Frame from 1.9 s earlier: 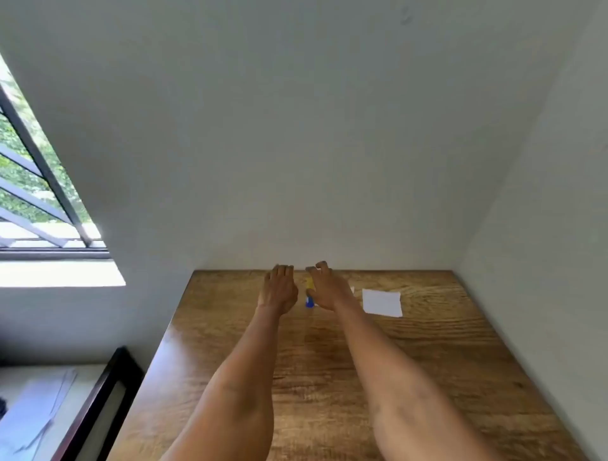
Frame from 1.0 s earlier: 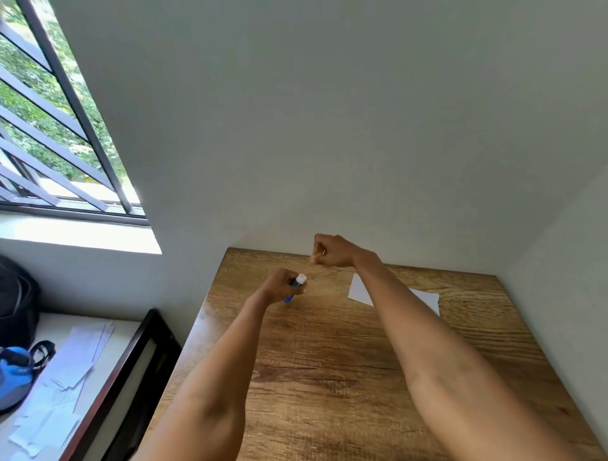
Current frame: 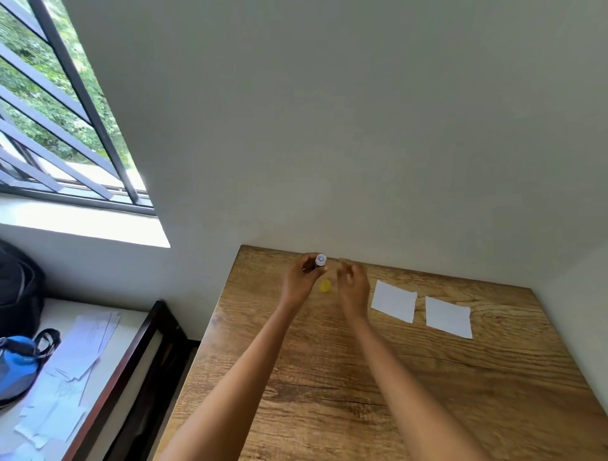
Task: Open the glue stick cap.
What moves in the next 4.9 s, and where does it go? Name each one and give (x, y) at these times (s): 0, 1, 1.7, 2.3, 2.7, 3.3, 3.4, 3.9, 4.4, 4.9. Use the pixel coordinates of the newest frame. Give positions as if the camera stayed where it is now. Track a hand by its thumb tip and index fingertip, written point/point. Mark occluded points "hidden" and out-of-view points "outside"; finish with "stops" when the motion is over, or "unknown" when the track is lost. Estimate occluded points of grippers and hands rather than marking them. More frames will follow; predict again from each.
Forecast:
blue glue stick: (315, 263) (350, 241) (356, 232) (351, 235) (353, 237) (363, 241) (360, 237) (361, 238) (367, 237) (358, 235)
left hand: (325, 267)/(323, 259) (357, 238)/(355, 227) (359, 236)/(364, 225) (354, 240)/(359, 229) (357, 241)/(363, 230) (366, 247)/(374, 233) (364, 241)/(373, 229) (365, 240)/(375, 230) (371, 235)/(379, 224) (363, 232)/(369, 222)
right hand: (337, 268)/(337, 262) (350, 236)/(334, 244) (355, 235)/(336, 230) (357, 244)/(343, 242) (358, 240)/(345, 240) (363, 240)/(351, 239) (365, 245)/(355, 239) (366, 244)/(355, 246) (368, 235)/(355, 248) (364, 236)/(345, 242)

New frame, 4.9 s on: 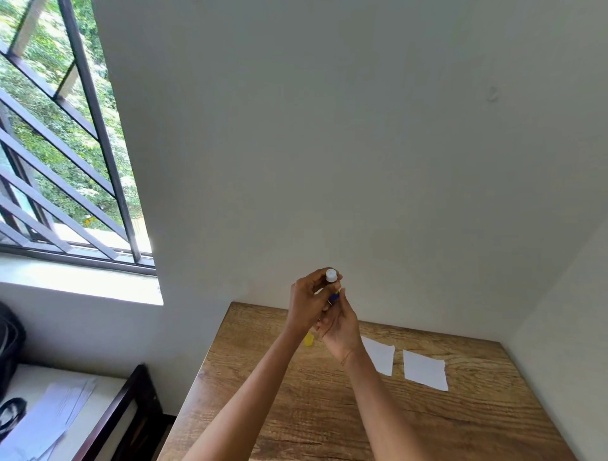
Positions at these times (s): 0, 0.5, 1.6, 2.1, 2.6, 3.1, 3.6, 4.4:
blue glue stick: (333, 286) (326, 292) (332, 311) (339, 313) (343, 317) (356, 319) (349, 317) (340, 308)
left hand: (337, 283)/(341, 275) (331, 289)/(335, 279) (335, 305)/(336, 297) (340, 308)/(341, 301) (345, 314)/(348, 307) (356, 316)/(357, 308) (350, 312)/(352, 304) (341, 305)/(343, 297)
right hand: (339, 288)/(323, 293) (329, 292)/(319, 307) (342, 319)/(326, 330) (350, 320)/(331, 331) (351, 326)/(334, 326) (364, 331)/(349, 342) (358, 323)/(343, 327) (347, 317)/(337, 330)

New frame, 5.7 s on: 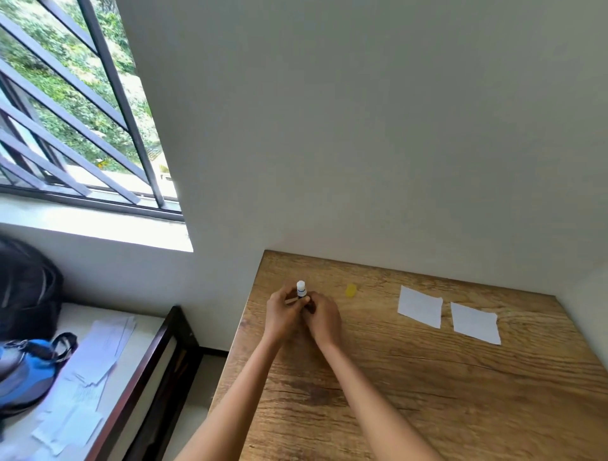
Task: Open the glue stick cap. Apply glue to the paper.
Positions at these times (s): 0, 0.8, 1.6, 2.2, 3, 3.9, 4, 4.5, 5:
blue glue stick: (302, 296) (305, 295) (305, 295) (305, 295) (301, 295) (320, 335) (314, 335) (310, 333) (345, 331)
white paper square: (420, 307) (420, 307) (407, 312) (320, 370) stops
left hand: (306, 299)/(306, 294) (363, 312)/(365, 306) (393, 316)/(385, 300) (301, 372)/(292, 356) (295, 376)/(298, 353) (309, 382)/(299, 356) (310, 383)/(301, 354) (311, 383)/(302, 358) (311, 384)/(302, 360)
right hand: (304, 302)/(301, 300) (393, 317)/(395, 307) (431, 321)/(438, 315) (337, 362)/(347, 356) (295, 299)/(304, 296) (311, 338)/(316, 337) (306, 338)/(312, 339) (300, 336)/(308, 338) (336, 333)/(343, 333)

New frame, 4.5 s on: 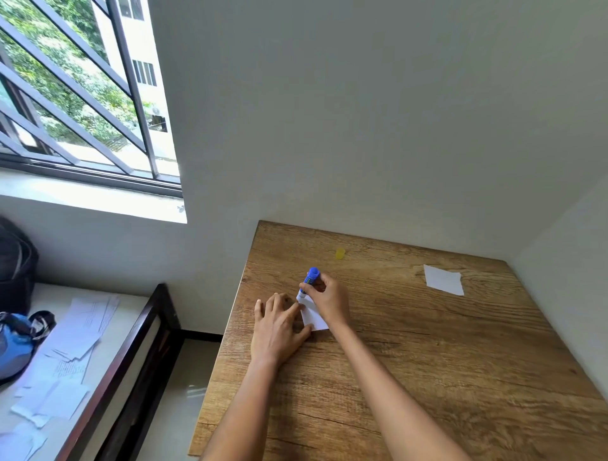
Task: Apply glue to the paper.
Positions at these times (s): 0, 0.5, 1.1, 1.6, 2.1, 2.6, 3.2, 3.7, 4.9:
blue glue stick: (308, 282) (338, 281) (310, 281) (342, 282) (346, 274) (344, 276) (352, 295) (374, 285) (341, 277)
left hand: (310, 323)/(300, 305) (311, 324)/(301, 307) (311, 324)/(301, 307) (310, 324)/(299, 308) (328, 322)/(329, 302) (334, 325)/(330, 302) (334, 327)/(329, 304) (334, 324)/(329, 308) (333, 326)/(327, 312)
right hand: (300, 284)/(306, 287) (331, 282)/(336, 283) (302, 284)/(308, 283) (335, 281)/(340, 282) (341, 272)/(345, 274) (338, 277)/(341, 277) (346, 296)/(350, 296) (376, 281)/(374, 282) (336, 278)/(343, 260)

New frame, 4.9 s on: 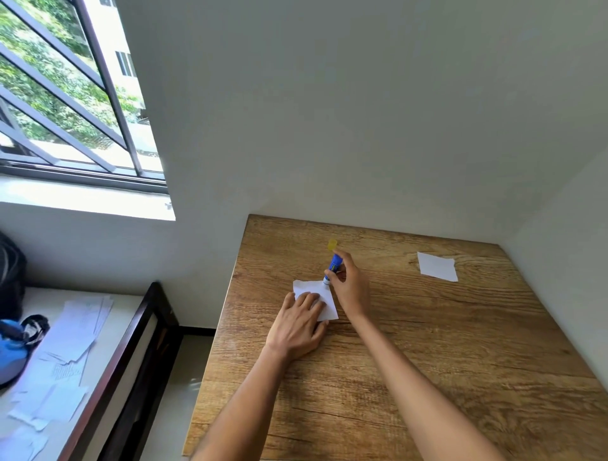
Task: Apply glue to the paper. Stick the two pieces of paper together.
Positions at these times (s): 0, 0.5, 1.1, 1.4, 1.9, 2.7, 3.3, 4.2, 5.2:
blue glue stick: (333, 269) (341, 288) (354, 282) (346, 274) (336, 275) (349, 290) (321, 245) (297, 228) (297, 229)
left hand: (326, 319)/(320, 305) (319, 320)/(321, 302) (325, 318)/(323, 304) (328, 318)/(322, 300) (322, 318)/(318, 304) (317, 316)/(320, 295) (319, 246)/(326, 243) (296, 242)/(296, 226) (422, 263)/(406, 253)
right hand: (327, 271)/(334, 252) (334, 291)/(341, 267) (349, 280)/(362, 262) (341, 273)/(353, 255) (330, 276)/(338, 254) (347, 287)/(363, 277) (318, 249)/(324, 246) (295, 234)/(293, 230) (461, 275)/(465, 270)

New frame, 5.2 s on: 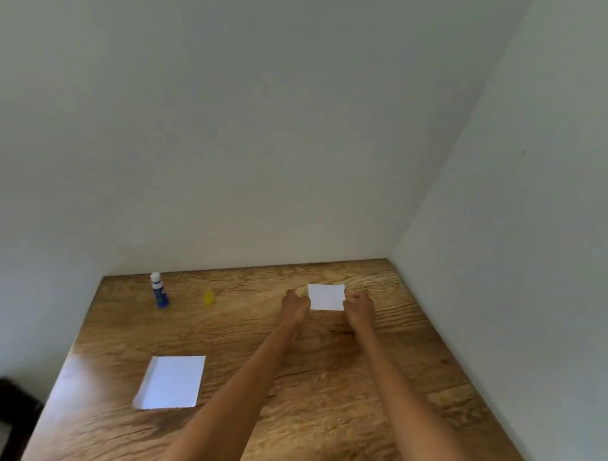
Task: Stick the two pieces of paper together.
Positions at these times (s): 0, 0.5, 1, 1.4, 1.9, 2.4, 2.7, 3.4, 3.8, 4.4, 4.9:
white paper square: (326, 297) (318, 291) (212, 344) (172, 395) (172, 376) (178, 371) (178, 367) (184, 371) stops
left hand: (306, 300)/(293, 290) (299, 296)/(284, 288) (189, 353)/(179, 347) (160, 367)/(160, 365) (141, 366)/(141, 371) (139, 377)/(144, 380) (136, 376)/(138, 388) (143, 397)/(150, 375) (143, 398)/(150, 377) (144, 399)/(148, 374) (143, 398)/(142, 366)
right hand: (347, 304)/(352, 297) (331, 302)/(335, 296) (239, 346)/(236, 343) (183, 363)/(178, 363) (193, 376)/(195, 370) (204, 366)/(206, 362) (206, 360)/(210, 359) (206, 360)/(204, 365) (203, 355)/(207, 354) stops

